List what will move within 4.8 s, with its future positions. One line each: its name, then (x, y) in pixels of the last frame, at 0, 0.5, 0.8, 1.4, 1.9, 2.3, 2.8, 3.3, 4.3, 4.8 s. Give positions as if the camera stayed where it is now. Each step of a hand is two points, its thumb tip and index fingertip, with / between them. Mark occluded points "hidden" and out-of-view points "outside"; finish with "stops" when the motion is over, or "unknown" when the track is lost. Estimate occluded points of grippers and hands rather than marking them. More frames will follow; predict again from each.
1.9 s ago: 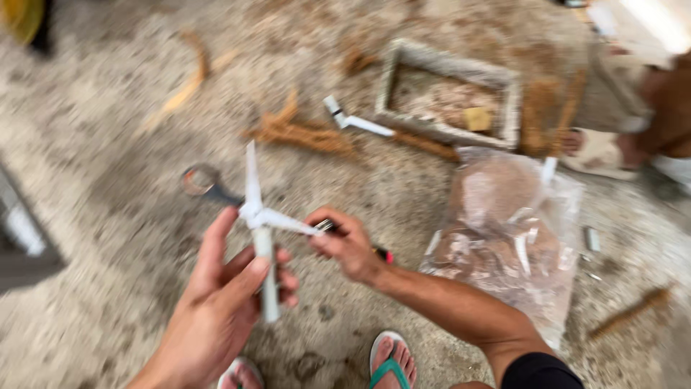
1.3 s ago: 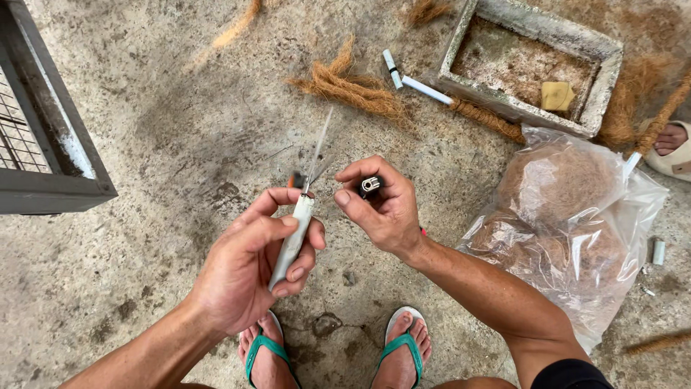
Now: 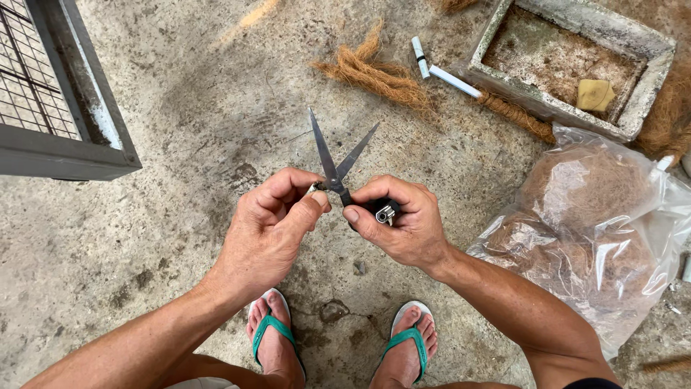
scissors with one white pipe handle: (334, 184) (336, 182) (339, 185) (337, 172) (331, 168) (286, 159) (275, 168) (281, 171) (288, 175) (294, 177)
dark blue lighter: (387, 212) (389, 207) (390, 210) (389, 190) (404, 169) (399, 167) (385, 172) (385, 177) stops
left hand: (320, 200)/(328, 195) (310, 187)/(328, 195) (313, 191)/(328, 197) (317, 204)/(333, 189) (318, 200)/(331, 183) (310, 192)/(301, 163) (305, 191)/(301, 195) (305, 194)/(309, 198) (337, 213)/(318, 224) (330, 207)/(321, 219)
right hand: (349, 216)/(353, 207) (355, 213)/(356, 204) (354, 214)/(355, 205) (357, 193)/(355, 180) (376, 172)/(379, 156) (397, 163)/(386, 151) (383, 168)/(371, 162) (380, 171)/(369, 163) (378, 173)/(368, 166) (377, 177)/(367, 169)

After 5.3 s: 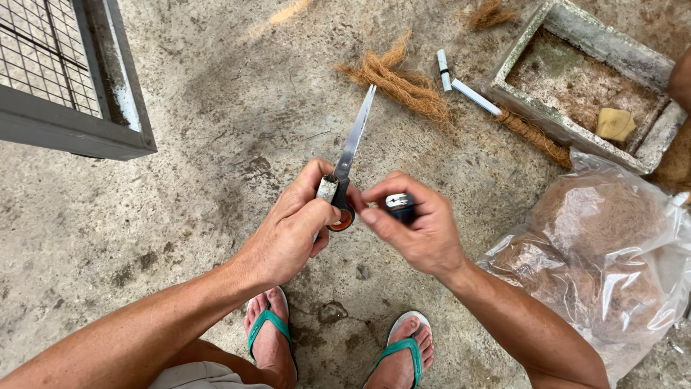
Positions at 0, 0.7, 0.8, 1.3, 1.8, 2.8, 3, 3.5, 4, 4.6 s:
scissors with one white pipe handle: (342, 171) (356, 167) (360, 166) (368, 165) (373, 166) (375, 166) (376, 166) (378, 171) (382, 173) (373, 156)
dark blue lighter: (399, 206) (430, 195) (438, 193) (413, 209) (412, 214) (412, 218) (413, 217) (453, 208) (512, 181) (428, 185)
left hand: (334, 212)/(344, 199) (343, 206)/(353, 195) (341, 202)/(352, 193) (352, 201)/(368, 172) (359, 202)/(375, 171) (361, 204)/(376, 171) (361, 205)/(377, 172) (359, 206)/(375, 185) (354, 197)/(372, 196) (345, 185)/(367, 188)
right hand: (368, 216)/(367, 200) (394, 199)/(389, 178) (399, 199)/(396, 176) (377, 215)/(378, 198) (374, 217)/(376, 199) (375, 218)/(376, 198) (376, 220)/(376, 200) (411, 214)/(405, 193) (471, 181)/(461, 163) (422, 198)/(407, 185)

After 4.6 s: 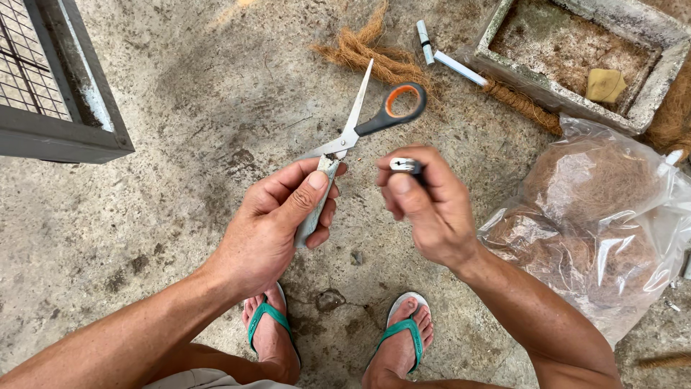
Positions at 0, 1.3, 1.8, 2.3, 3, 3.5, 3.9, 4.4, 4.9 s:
scissors with one white pipe handle: (347, 142) (370, 169) (369, 168) (372, 167) (372, 168) (374, 169) (374, 169) (373, 167) (359, 156)
dark blue lighter: (407, 169) (370, 192) (371, 187) (375, 190) (372, 193) (372, 193) (371, 194) (372, 191) (392, 198)
left hand: (318, 177)/(344, 176) (340, 206)/(344, 199) (337, 206)/(343, 197) (339, 209)/(344, 197) (339, 210)/(347, 197) (339, 211)/(346, 197) (340, 210)/(345, 198) (339, 211)/(346, 197) (328, 200)/(333, 188)
right hand: (402, 183)/(386, 170) (386, 180)/(366, 187) (386, 181)/(365, 184) (394, 179)/(368, 197) (389, 182)/(367, 190) (390, 182)/(366, 188) (389, 182)/(365, 189) (389, 180)/(363, 187) (405, 191)/(391, 170)

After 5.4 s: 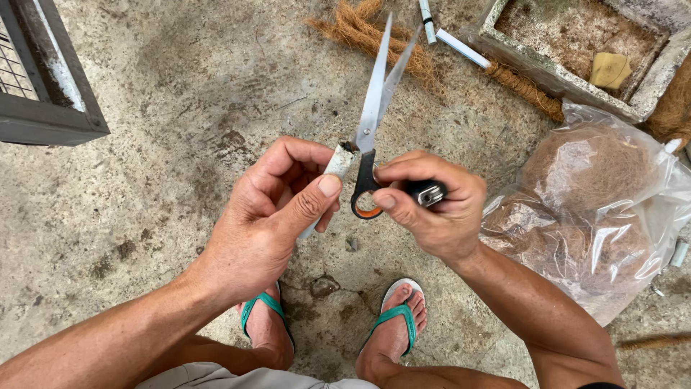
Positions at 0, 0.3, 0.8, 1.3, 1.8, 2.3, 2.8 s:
scissors with one white pipe handle: (364, 138) (365, 147) (372, 160) (368, 174) (346, 168) (344, 178) (338, 168)
dark blue lighter: (426, 193) (416, 202) (412, 212) (411, 214) (380, 220) (384, 219) (379, 206)
left hand: (330, 184)/(335, 170) (337, 193)/(340, 177) (346, 203)/(349, 187) (350, 219)/(344, 194) (344, 206)/(334, 172) (353, 217)/(363, 158) (346, 205)/(352, 151)
right hand: (386, 194)/(390, 179) (368, 202)/(372, 185) (363, 205)/(372, 190) (361, 210)/(364, 188) (341, 220)/(348, 162) (346, 217)/(350, 165) (342, 207)/(350, 152)

